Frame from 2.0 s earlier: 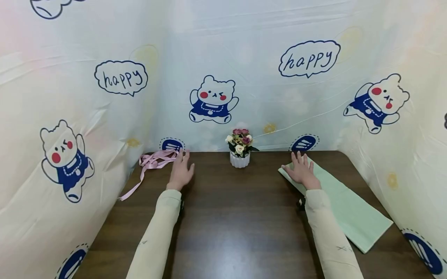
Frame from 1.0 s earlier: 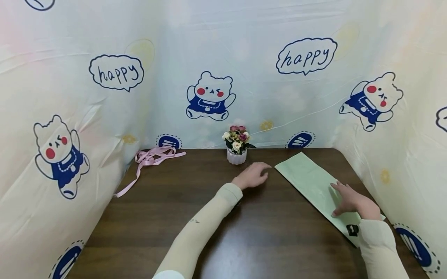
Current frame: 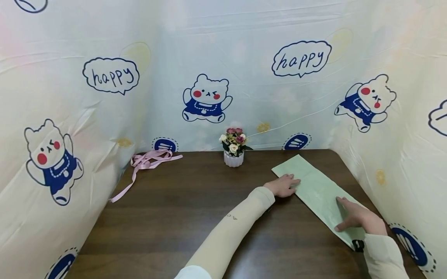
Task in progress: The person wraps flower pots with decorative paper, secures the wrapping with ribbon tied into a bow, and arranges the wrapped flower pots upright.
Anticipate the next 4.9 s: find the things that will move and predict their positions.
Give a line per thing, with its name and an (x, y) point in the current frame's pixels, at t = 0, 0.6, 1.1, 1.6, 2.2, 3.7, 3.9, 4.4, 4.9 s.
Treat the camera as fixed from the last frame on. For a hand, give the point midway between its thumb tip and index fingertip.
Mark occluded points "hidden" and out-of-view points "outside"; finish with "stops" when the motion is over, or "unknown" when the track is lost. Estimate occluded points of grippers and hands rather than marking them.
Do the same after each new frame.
green and cream wrapping paper: (322, 195) (317, 196) (309, 198) (301, 199) (282, 201) (258, 209) (252, 210) (246, 211) (246, 211)
left hand: (292, 186) (287, 189) (283, 185) (277, 186) (266, 185) (243, 191) (238, 191) unknown
right hand: (331, 214) (324, 216) (314, 218) (303, 223) (290, 232) (253, 236) (247, 238) (239, 238) (245, 220)

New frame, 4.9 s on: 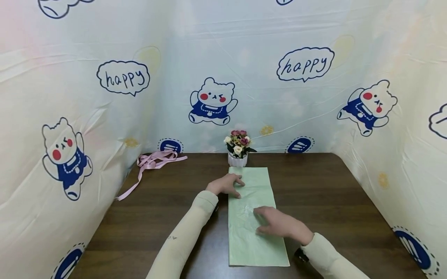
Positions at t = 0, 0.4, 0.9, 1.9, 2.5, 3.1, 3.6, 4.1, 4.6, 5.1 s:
left hand: (237, 191) (237, 191) (237, 191) (236, 191) (237, 192) (244, 188) (257, 188) (251, 187) (243, 186) (239, 187)
right hand: (250, 220) (263, 200) (268, 206) (268, 201) (268, 201) (266, 198) (265, 199) (265, 198) (266, 201) (267, 202)

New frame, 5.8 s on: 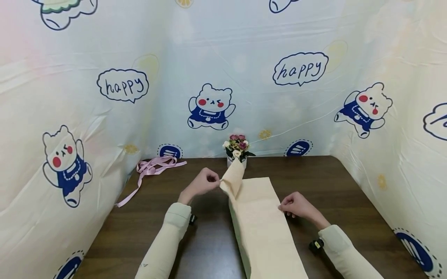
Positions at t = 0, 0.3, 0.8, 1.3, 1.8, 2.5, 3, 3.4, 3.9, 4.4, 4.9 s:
left hand: (212, 186) (198, 190) (191, 198) (207, 200) (206, 205) (208, 204) (214, 178) (220, 166) (227, 162) stops
right hand: (274, 210) (281, 212) (285, 210) (264, 208) (264, 210) (264, 212) (262, 236) (265, 244) stops

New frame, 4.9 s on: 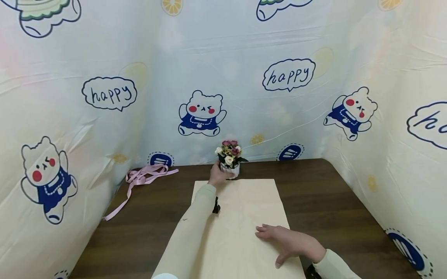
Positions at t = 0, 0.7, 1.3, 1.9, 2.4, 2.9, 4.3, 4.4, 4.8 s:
green and cream wrapping paper: (237, 224) (237, 224) (236, 222) (234, 220) (234, 218) stops
small white pot of flowers: (230, 160) (230, 160) (228, 158) (228, 160) (231, 160) (235, 165) (252, 186) (254, 187) (257, 192)
left hand: (221, 167) (222, 166) (220, 163) (221, 166) (224, 170) (226, 175) (235, 194) (236, 195) (240, 200)

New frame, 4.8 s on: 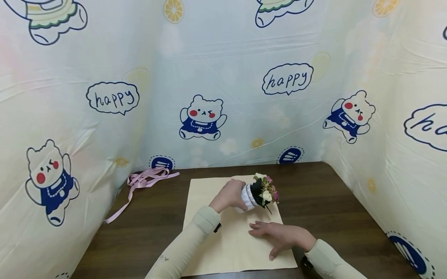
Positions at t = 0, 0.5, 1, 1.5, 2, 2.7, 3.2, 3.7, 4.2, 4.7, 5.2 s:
small white pot of flowers: (257, 194) (259, 196) (258, 199) (259, 200) (257, 201) (256, 202) (256, 202) (255, 201) (252, 201) stops
left hand: (240, 202) (241, 203) (240, 205) (242, 205) (241, 206) (239, 208) (240, 205) (230, 185) (192, 192) (182, 204) (182, 206)
right hand: (254, 247) (254, 247) (254, 247) (253, 247) (253, 247) (253, 247) (253, 247) (240, 238) (229, 203) stops

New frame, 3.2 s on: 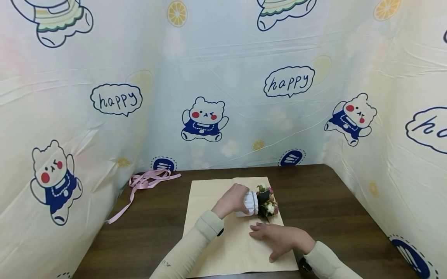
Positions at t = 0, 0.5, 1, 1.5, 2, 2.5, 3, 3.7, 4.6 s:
left hand: (241, 207) (232, 187) (194, 193) (183, 205) (184, 207) (183, 210) (181, 208) (187, 194) (201, 189)
right hand: (254, 249) (241, 239) (230, 204) stops

